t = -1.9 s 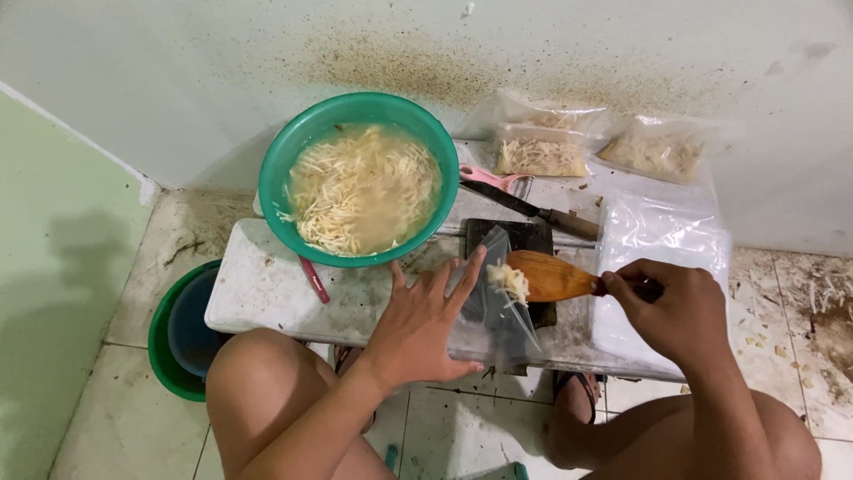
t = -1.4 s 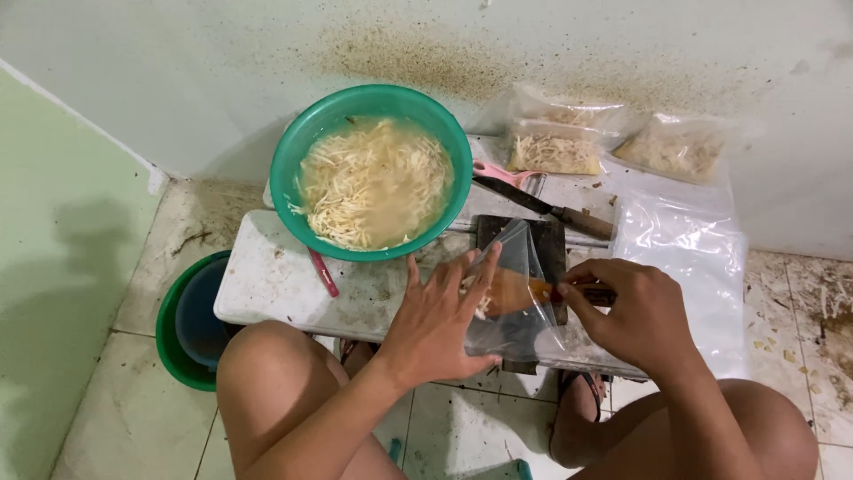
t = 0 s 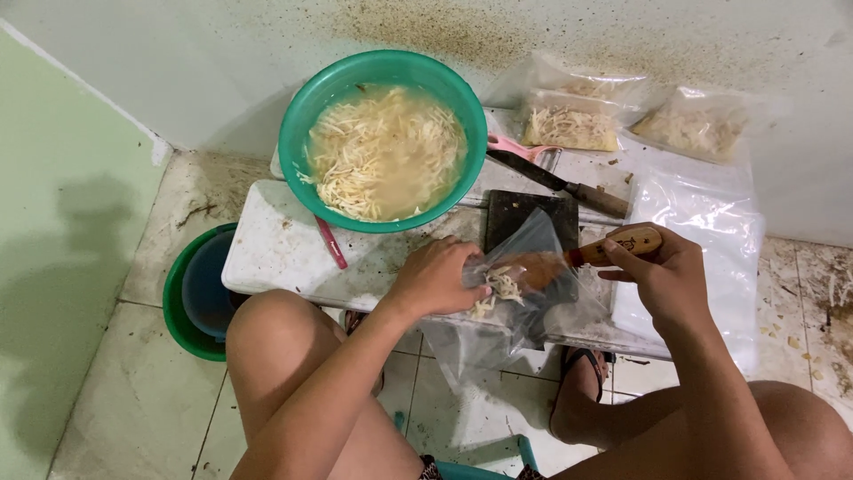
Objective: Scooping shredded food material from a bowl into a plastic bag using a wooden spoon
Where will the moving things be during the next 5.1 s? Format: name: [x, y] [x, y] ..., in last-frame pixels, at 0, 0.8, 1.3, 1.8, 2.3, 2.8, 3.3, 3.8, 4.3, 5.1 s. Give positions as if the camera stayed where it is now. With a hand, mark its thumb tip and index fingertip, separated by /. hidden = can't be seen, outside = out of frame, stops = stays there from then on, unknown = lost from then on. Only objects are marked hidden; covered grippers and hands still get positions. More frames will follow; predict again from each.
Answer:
wooden spoon: [570, 259] [581, 246] [567, 251] [574, 247] [573, 255] [574, 242] [571, 246] [575, 235] [556, 240] [553, 234]
clear plastic bag: [500, 300] [523, 274] [531, 263] [529, 257] [535, 255] [529, 247] [525, 253] [529, 250] [525, 248] [522, 240]
left hand: [482, 292]/[474, 257] [492, 277]/[489, 243] [495, 277]/[494, 242] [496, 262]/[494, 227] [490, 256]/[490, 227] [484, 240]/[487, 220] [463, 210]/[474, 228] [467, 217]/[478, 221] [463, 213]/[485, 219] [467, 214]/[480, 213]
right hand: [609, 247]/[610, 239] [635, 243]/[642, 226] [610, 251]/[615, 232] [612, 245]/[616, 230] [607, 248]/[609, 234] [615, 243]/[619, 227] [614, 240]/[620, 224] [627, 230]/[638, 216] [592, 240]/[599, 225] [589, 247]/[596, 229]

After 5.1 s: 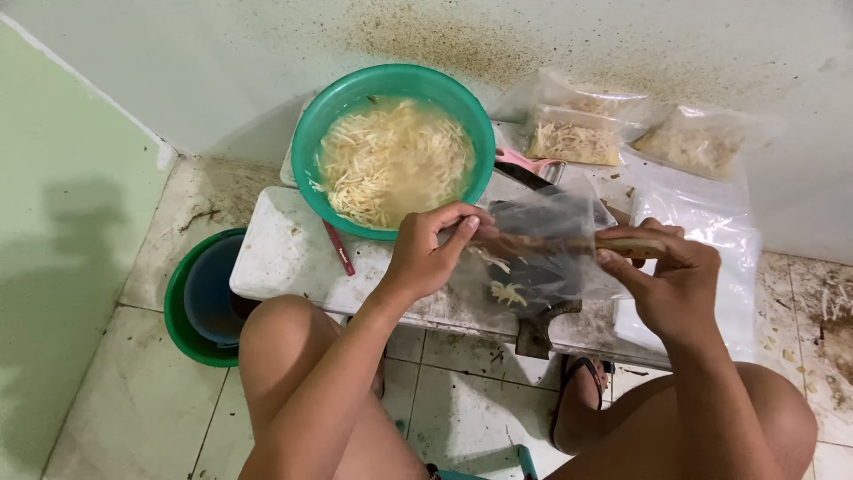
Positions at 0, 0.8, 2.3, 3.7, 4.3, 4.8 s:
wooden spoon: [560, 245] [579, 247] [688, 231] [593, 250] [564, 248] [653, 221]
clear plastic bag: [530, 251] [533, 238] [521, 235] [528, 233] [519, 233] [615, 193]
left hand: [478, 224]/[489, 223] [468, 215]/[478, 215] [454, 208]/[464, 208] [454, 207]/[463, 205] [454, 208]/[457, 189] [489, 246]/[473, 228]
right hand: [595, 259]/[603, 241] [636, 260]/[647, 247] [772, 257]/[785, 242] [654, 254]/[665, 237] [611, 252]/[616, 237] [734, 225]/[747, 208]

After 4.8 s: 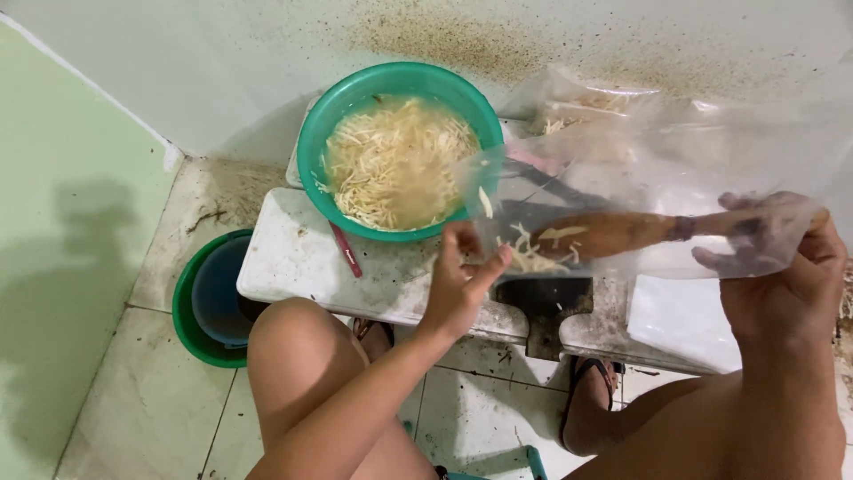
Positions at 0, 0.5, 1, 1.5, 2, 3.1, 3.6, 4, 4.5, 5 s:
wooden spoon: [673, 228] [599, 236] [581, 231] [576, 162] [543, 134] hidden [509, 148] [475, 131] [493, 194] [482, 196]
clear plastic bag: [633, 200] [570, 196] [547, 175] [492, 131] [432, 113] [333, 117] [285, 88] [263, 87] [238, 98] [250, 91]
teal bowl of shredded food: [400, 151] [400, 151] [400, 151] [400, 151] [400, 151] [400, 151] [400, 151] [400, 151] [400, 151] [417, 154]
left hand: [501, 253]/[484, 233] [456, 211]/[488, 212] [447, 208]/[451, 198] [385, 172]/[405, 176] [342, 171]/[366, 166] [275, 171]/[286, 167] [255, 175]/[263, 159] [232, 164]/[250, 159] [216, 170]/[238, 163] [221, 157]/[239, 154]
right hand: [760, 234]/[775, 217] [695, 238]/[693, 226] [679, 232]/[673, 224] [698, 136]/[678, 138] [665, 108]/[637, 113] unknown

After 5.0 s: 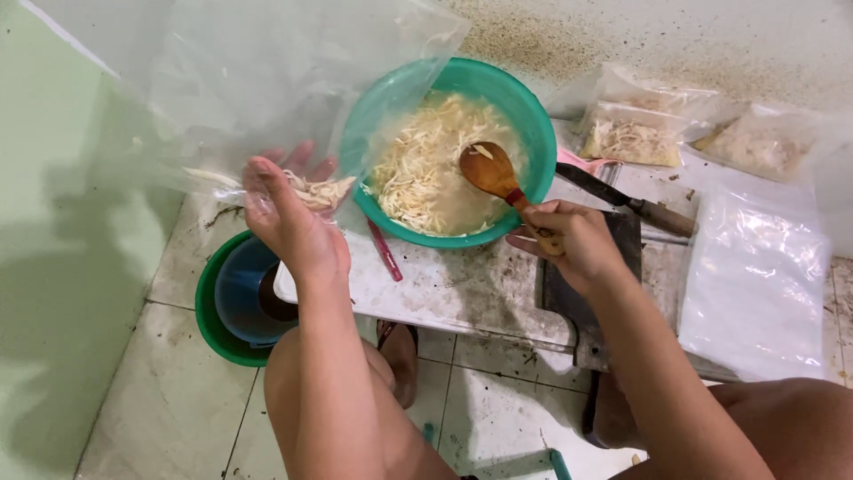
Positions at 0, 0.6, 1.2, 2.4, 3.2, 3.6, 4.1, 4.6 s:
wooden spoon: [513, 196] [543, 230] [479, 243] [487, 241] [481, 235] [481, 239] [484, 240] [492, 243]
clear plastic bag: [280, 87] [280, 91] [289, 110] [319, 122] [326, 126] stops
teal bowl of shredded food: [448, 152] [463, 183] [448, 187] stops
left hand: [250, 159]/[266, 154] [249, 157]/[270, 154] [271, 168]/[284, 161] [275, 184]/[297, 167] [277, 181]/[303, 164] [277, 180]/[303, 163] [277, 179]/[303, 165] [296, 174]/[307, 168]
right hand: [533, 212]/[535, 220] [568, 248]/[567, 251] [519, 246]/[513, 234] [526, 239]/[516, 224] [519, 239]/[513, 226] [518, 240]/[512, 229] [519, 239]/[515, 226] [520, 242]/[521, 232]

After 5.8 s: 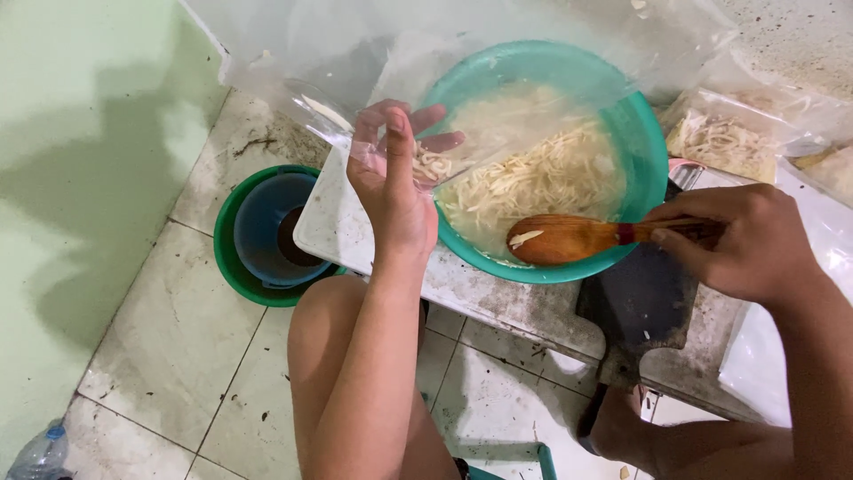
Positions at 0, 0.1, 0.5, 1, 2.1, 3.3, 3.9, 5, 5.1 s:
wooden spoon: [618, 233] [616, 230] [612, 232] [608, 237] [583, 207] [541, 207] [588, 202] [646, 189] [624, 198]
clear plastic bag: [453, 77] [454, 78] [452, 77] [453, 77] [426, 63] [412, 61] [416, 41] stops
left hand: [398, 124]/[405, 114] [397, 127]/[402, 116] [396, 123]/[402, 110] [395, 123]/[404, 115] [365, 131]/[376, 105] [350, 118]/[371, 102] [359, 137]/[378, 107] [373, 132]/[387, 108] [374, 135]/[386, 109]
right hand: [666, 239]/[658, 221] [663, 234]/[657, 210] [658, 242]/[650, 224] [655, 244]/[647, 227] [624, 219]/[622, 203] [579, 224]/[571, 213] [629, 214]/[633, 211] [702, 183]/[703, 180] [670, 196]/[663, 184]

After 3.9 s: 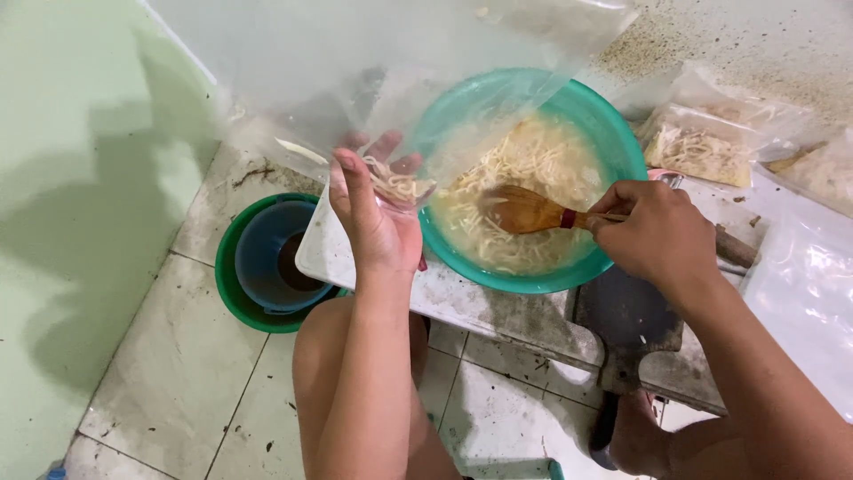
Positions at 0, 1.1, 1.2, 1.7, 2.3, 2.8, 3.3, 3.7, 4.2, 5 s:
wooden spoon: [564, 217] [615, 203] [595, 212] [593, 232] [614, 221] [599, 230] [610, 218] [604, 215] [593, 223] [601, 235]
clear plastic bag: [393, 83] [393, 84] [395, 81] [384, 75] [394, 76] [397, 80] [399, 82] [405, 79] [404, 81] [418, 85]
left hand: [345, 168]/[363, 140] [358, 163]/[371, 140] [359, 166]/[370, 141] [352, 166]/[367, 142] [359, 166]/[372, 144] [358, 168]/[378, 143] [346, 166]/[373, 142] [352, 164]/[379, 142] [352, 168]/[375, 144] [358, 163]/[385, 144]
right hand: [601, 227]/[606, 224] [664, 195]/[665, 192] [636, 208]/[629, 198] [634, 235]/[623, 228] [662, 219]/[652, 209] [641, 231]/[635, 214] [646, 223]/[637, 222] [644, 218]/[649, 196] [633, 227]/[632, 206] [617, 215]/[613, 211]

